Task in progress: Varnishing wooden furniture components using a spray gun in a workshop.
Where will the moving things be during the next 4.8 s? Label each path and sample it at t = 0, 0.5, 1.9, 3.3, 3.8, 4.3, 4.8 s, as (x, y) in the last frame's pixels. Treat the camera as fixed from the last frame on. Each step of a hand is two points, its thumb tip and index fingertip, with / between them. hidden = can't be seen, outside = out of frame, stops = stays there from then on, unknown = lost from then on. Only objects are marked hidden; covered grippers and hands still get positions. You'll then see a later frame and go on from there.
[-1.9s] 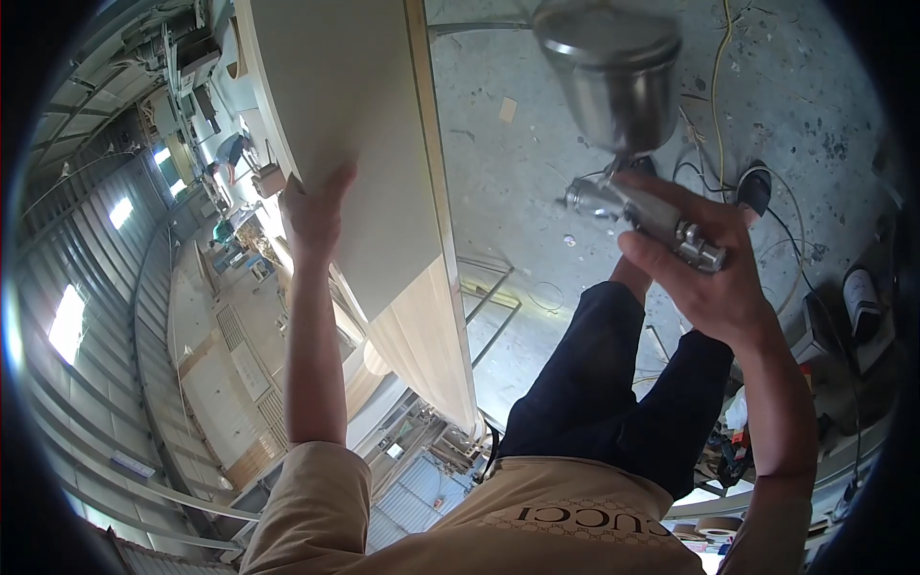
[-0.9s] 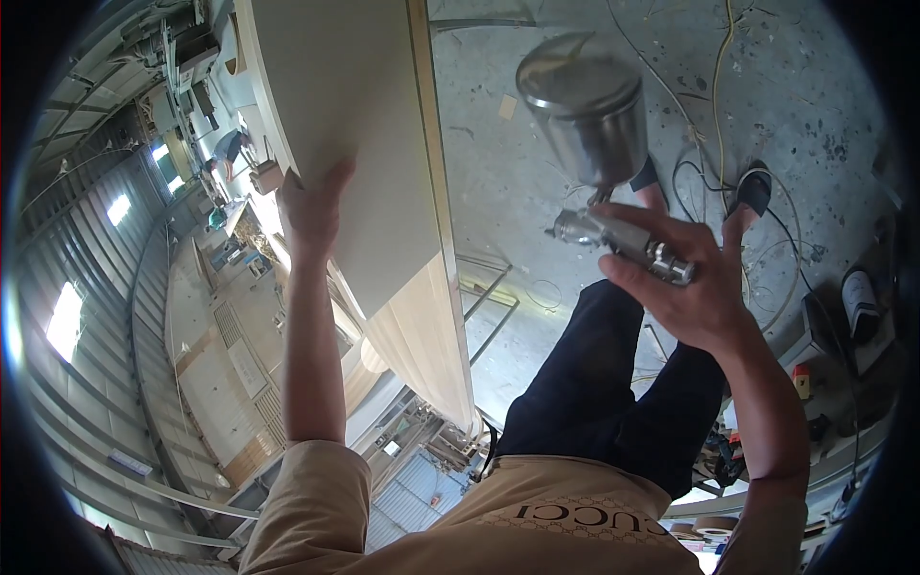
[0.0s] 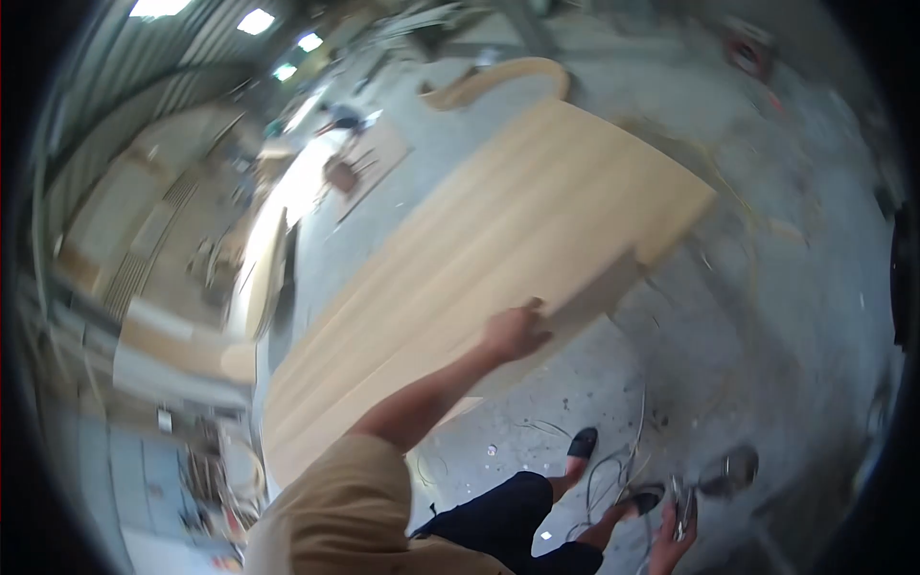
metal spray gun with cup: (704, 486) (740, 482) (853, 461) hidden hidden hidden hidden
grey rectangular board: (563, 319) (524, 346) (543, 315) stops
left hand: (547, 338)/(536, 305) (529, 348)/(512, 312) (679, 311)/(646, 266) (811, 210)/(802, 206) (837, 200)/(827, 195) unknown
right hand: (671, 508)/(686, 492) (704, 527)/(715, 504) (827, 470)/(835, 462) unknown

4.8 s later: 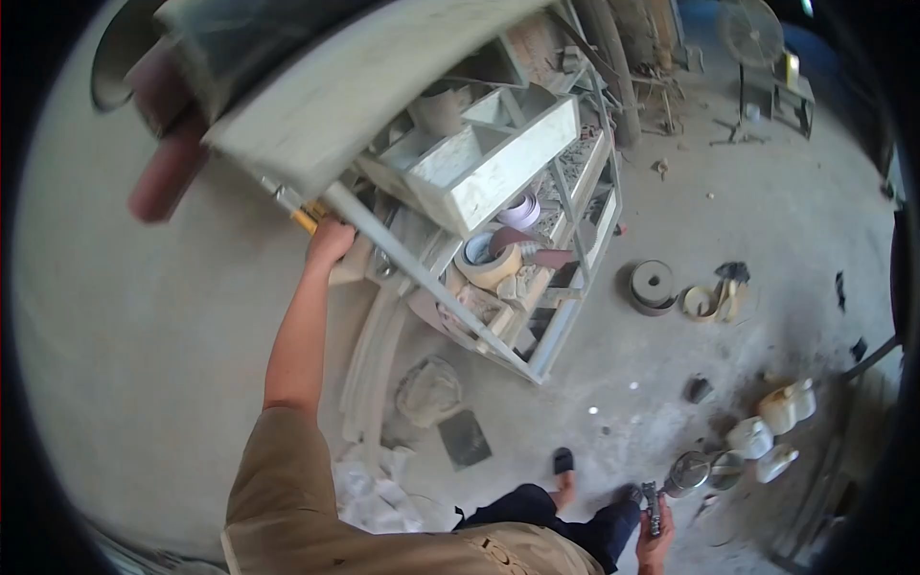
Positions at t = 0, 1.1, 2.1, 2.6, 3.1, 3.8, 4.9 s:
metal spray gun with cup: (671, 489) (635, 455) (632, 462) (630, 466) (668, 493) hidden hidden
left hand: (339, 225)/(330, 212) (347, 190)/(339, 198) (345, 188)/(335, 193) (316, 162)/(317, 161) (265, 231)/(281, 210) (732, 488)/(742, 474) unknown
right hand: (640, 514)/(658, 495) (612, 474)/(623, 464) (608, 482)/(619, 470) (607, 493)/(623, 479) (631, 513)/(654, 500) unknown

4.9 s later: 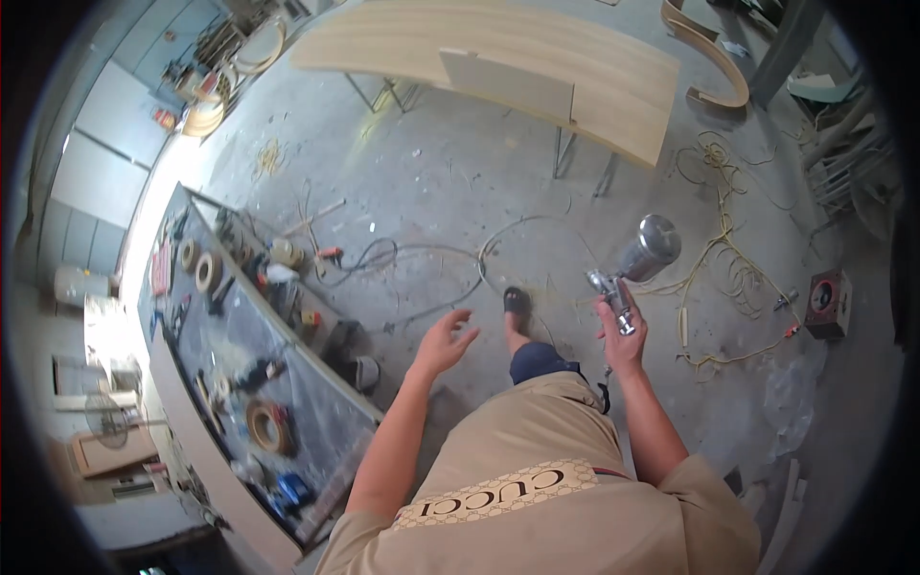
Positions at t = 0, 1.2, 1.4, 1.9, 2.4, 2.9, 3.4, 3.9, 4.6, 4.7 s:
metal spray gun with cup: (630, 270) (494, 172) (481, 186) (447, 209) (453, 196) stops
grey rectangular board: (509, 86) (541, 100) (529, 80) (491, 80) (514, 83) (515, 82) (513, 81) stops
left hand: (476, 331)/(467, 314) (537, 90)/(537, 87) (541, 84)/(540, 76) (482, 71)/(484, 64) (506, 73)/(502, 64) (507, 72)/(504, 65) (503, 71)/(500, 63) stops
right hand: (602, 304)/(617, 279) (464, 156)/(483, 172) (453, 170)/(469, 185) (428, 193)/(439, 203) (434, 178)/(447, 188) (430, 184)/(442, 194) (432, 184)/(444, 196) (433, 182)/(445, 193) stops

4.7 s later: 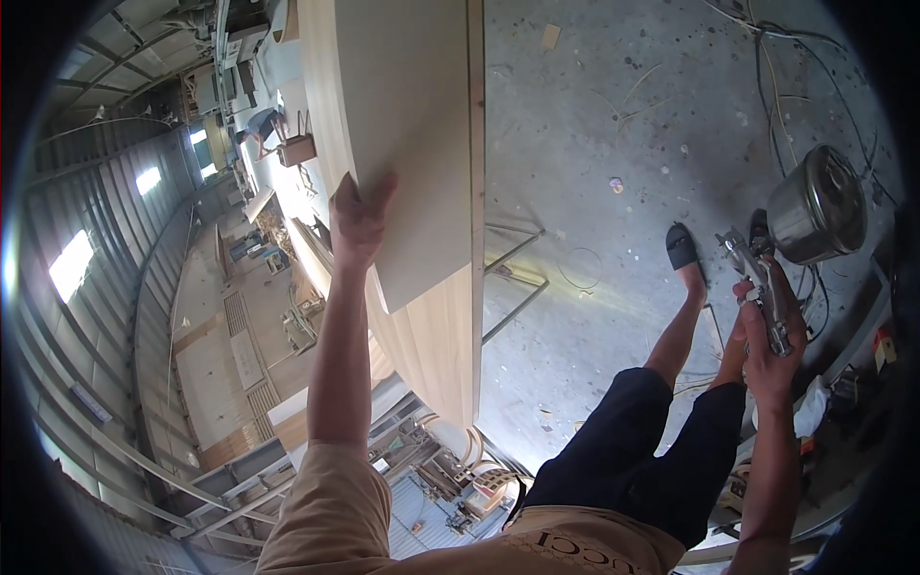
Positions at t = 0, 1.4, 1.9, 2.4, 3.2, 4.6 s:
metal spray gun with cup: (781, 241) (686, 52) (649, 156) (624, 232) (703, 78) (634, 212)
grey rectangular board: (411, 144) (397, 154) stops
left hand: (386, 176)/(376, 187) (382, 193)/(370, 191) stops
right hand: (748, 304)/(763, 259) (671, 107)/(673, 51) (645, 236)/(645, 180) (630, 307)/(627, 256) (691, 129)/(689, 76) (632, 285)/(632, 233)

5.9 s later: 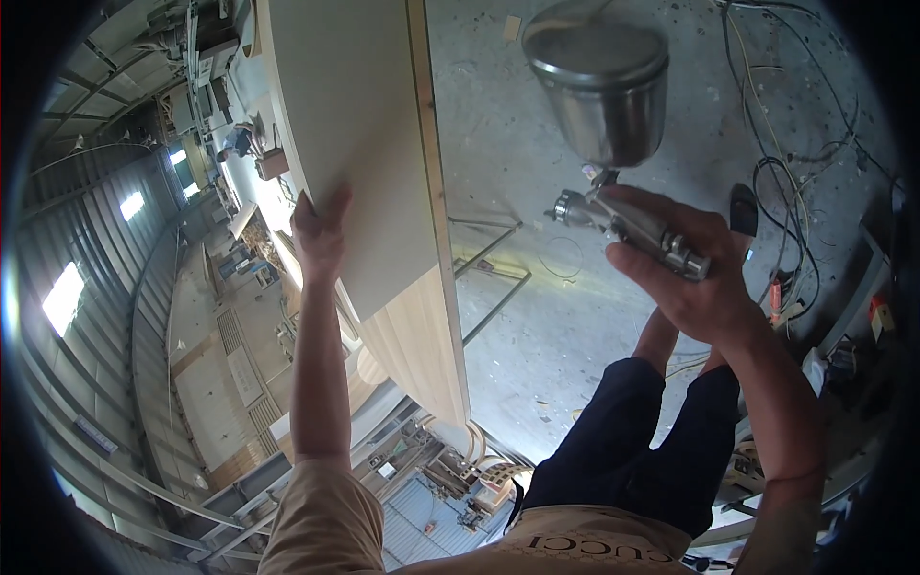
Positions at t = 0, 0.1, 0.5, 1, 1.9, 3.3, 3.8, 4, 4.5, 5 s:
metal spray gun with cup: (607, 170) (598, 198) (585, 246) (606, 196) (672, 44) (649, 324) (629, 398) (621, 397) (600, 397) (608, 396)
grey rectangular board: (358, 148) (359, 150) (359, 158) (358, 156) (357, 147) (349, 225) (403, 324) (411, 327) stops
left hand: (343, 188)/(336, 185) (344, 186)/(336, 183) (343, 184)/(334, 178) (344, 183)/(334, 178) (343, 188)/(336, 184) (319, 231)/(317, 216) (394, 353)/(388, 351) (402, 357)/(394, 354) stops
right hand: (613, 254)/(607, 194) (605, 279)/(600, 222) (597, 317)/(589, 266) (608, 275)/(606, 218) (659, 91)/(645, 54) (631, 377)/(643, 333) (613, 429)/(624, 398) (606, 426)/(616, 400) (587, 422)/(594, 399) (594, 421)/(600, 400)

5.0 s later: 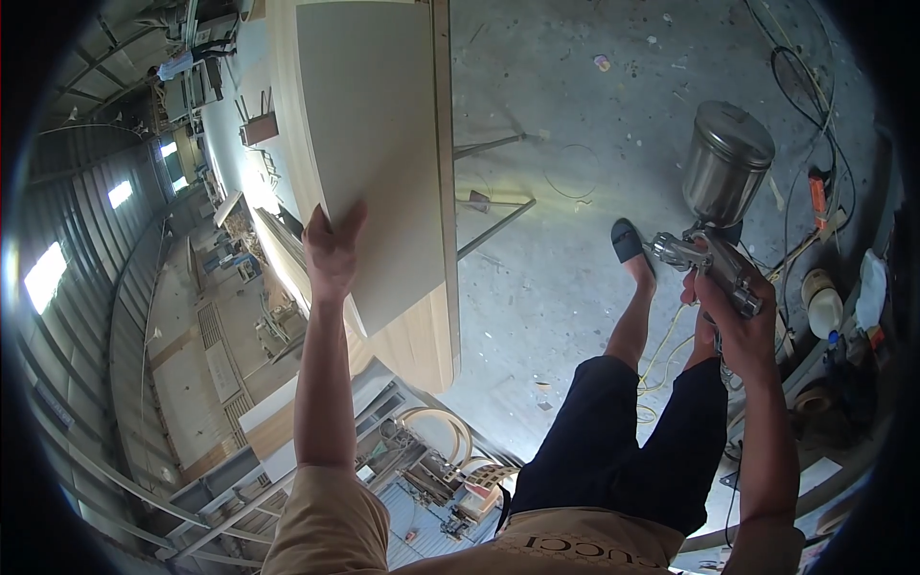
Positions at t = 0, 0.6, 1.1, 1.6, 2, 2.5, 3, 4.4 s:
metal spray gun with cup: (713, 224) (707, 222) (696, 213) (636, 125) (665, 27) (659, 84) (678, 20) (666, 94)
right hand: (701, 279)/(698, 244) (697, 276)/(694, 242) (681, 273)/(681, 235) (631, 197)/(630, 142) (653, 69)/(644, 32) (656, 150)/(648, 100) (678, 64)/(666, 32) (663, 160)/(653, 111)

